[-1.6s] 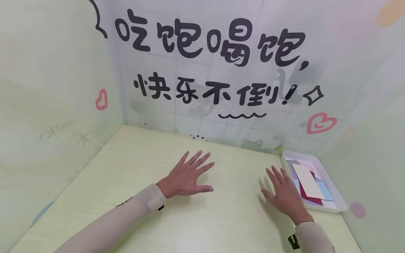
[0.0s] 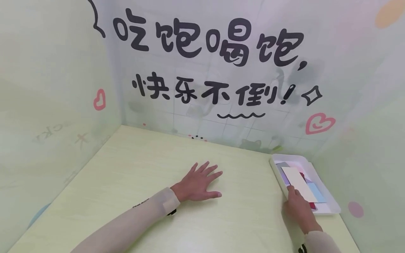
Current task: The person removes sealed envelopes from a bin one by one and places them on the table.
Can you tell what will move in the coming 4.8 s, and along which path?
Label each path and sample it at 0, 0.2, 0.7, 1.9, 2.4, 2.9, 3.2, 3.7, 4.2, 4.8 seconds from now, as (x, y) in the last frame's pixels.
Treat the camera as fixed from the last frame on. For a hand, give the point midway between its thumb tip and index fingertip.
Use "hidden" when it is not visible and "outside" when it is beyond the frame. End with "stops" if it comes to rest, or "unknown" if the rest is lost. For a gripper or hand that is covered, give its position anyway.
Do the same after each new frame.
white plastic tray: (305, 185) (303, 186) (298, 189) (288, 191) (278, 192) (258, 188) (247, 187) (240, 189) (227, 190) (220, 189)
cream envelope: (299, 184) (298, 186) (293, 188) (283, 191) (274, 193) (253, 189) (245, 188) (236, 191) (224, 192) (218, 191)
dark red envelope: (306, 195) (305, 197) (300, 199) (290, 202) (281, 203) (260, 199) (253, 198) (245, 200) (235, 198) (229, 196)
light blue envelope: (315, 192) (314, 193) (309, 196) (299, 198) (290, 198) (269, 190) (261, 188) (251, 188) (236, 183) (229, 181)
purple envelope: hidden hidden hidden (269, 189) (259, 192) (240, 191) (231, 191) (223, 195) (215, 203) (212, 204)
gray envelope: (283, 167) (281, 168) (276, 171) (266, 173) (257, 175) (234, 174) (225, 174) (214, 180) (201, 190) (194, 193)
left hand: (216, 183) (219, 183) (242, 186) (257, 189) (245, 191) (225, 193) (216, 192) (201, 191) (190, 204) (187, 209)
right hand: (282, 195) (281, 197) (277, 201) (265, 207) (256, 210) (239, 211) (233, 211) (228, 217) (227, 220) (225, 219)

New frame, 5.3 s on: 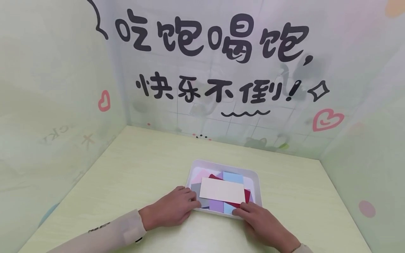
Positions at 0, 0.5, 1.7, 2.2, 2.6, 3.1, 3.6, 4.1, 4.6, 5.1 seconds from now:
cream envelope: (222, 190) (221, 190) (220, 189) (221, 188) (222, 189) (222, 189) (222, 186) (224, 173) (213, 159) (180, 143)
light blue envelope: (233, 179) (230, 183) (234, 194) stops
left hand: (191, 208) (189, 207) (206, 184) (213, 187) (212, 187) (212, 188) (214, 187) (213, 177) (201, 163) (170, 148)
right hand: (231, 219) (231, 217) (239, 195) (245, 182) (242, 182) stops

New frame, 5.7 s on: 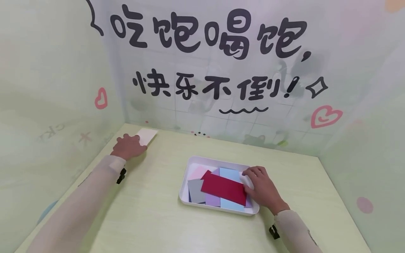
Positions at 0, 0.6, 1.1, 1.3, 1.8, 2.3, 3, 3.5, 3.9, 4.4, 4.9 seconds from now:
cream envelope: (140, 141) (134, 144) (132, 147) stops
dark red envelope: (223, 188) (223, 188) (223, 188) (223, 188) (223, 188) (224, 186) (223, 185) (224, 185) (225, 182) (220, 173) (199, 154)
left hand: (137, 144) (131, 149) (172, 140) (189, 144) (226, 164) (230, 188) (226, 194) (227, 192) (228, 190) (224, 177) (201, 155)

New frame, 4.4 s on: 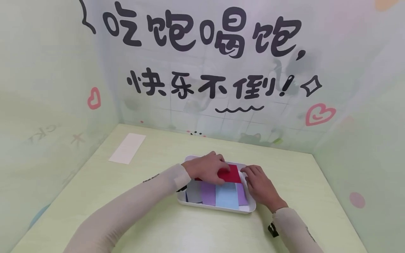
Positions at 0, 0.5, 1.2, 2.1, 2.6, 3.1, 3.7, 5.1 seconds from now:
dark red envelope: (218, 173) (196, 154) (165, 147) (154, 151) (154, 153) (151, 152) stops
light blue envelope: (227, 195) (227, 195) (227, 195) (227, 195) (227, 195) (227, 195) (222, 192) (219, 188)
left hand: (221, 177) (198, 155) (167, 143) (152, 149) (157, 146) (205, 157) (227, 184) (225, 188)

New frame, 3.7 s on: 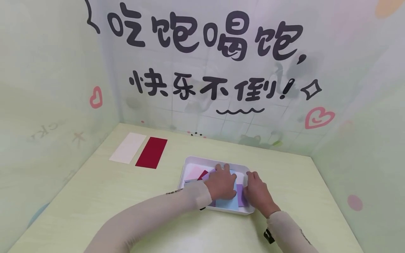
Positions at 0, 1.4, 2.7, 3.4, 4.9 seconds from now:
light blue envelope: (227, 191) (221, 187) (176, 158) (178, 154) (180, 153)
purple envelope: (240, 196) (240, 196) (240, 196) (240, 196) (228, 193)
left hand: (228, 185) (226, 189) (181, 154) (182, 152) (221, 199)

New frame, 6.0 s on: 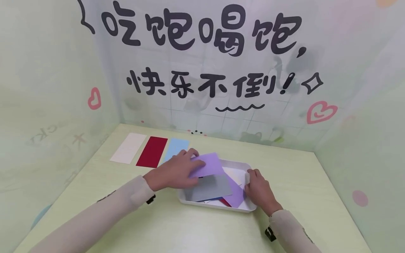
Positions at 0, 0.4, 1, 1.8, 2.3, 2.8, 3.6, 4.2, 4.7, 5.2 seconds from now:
purple envelope: (202, 167) (169, 162) (119, 174) (108, 185) (102, 185) stops
gray envelope: (209, 187) (209, 187) (209, 187) (209, 187) (209, 187) (209, 187) (209, 189) (209, 189) (210, 187) (208, 177)
left hand: (196, 171) (162, 166) (117, 175) (107, 180) (142, 165) (191, 166) (209, 192) (209, 190) (211, 189) (210, 178)

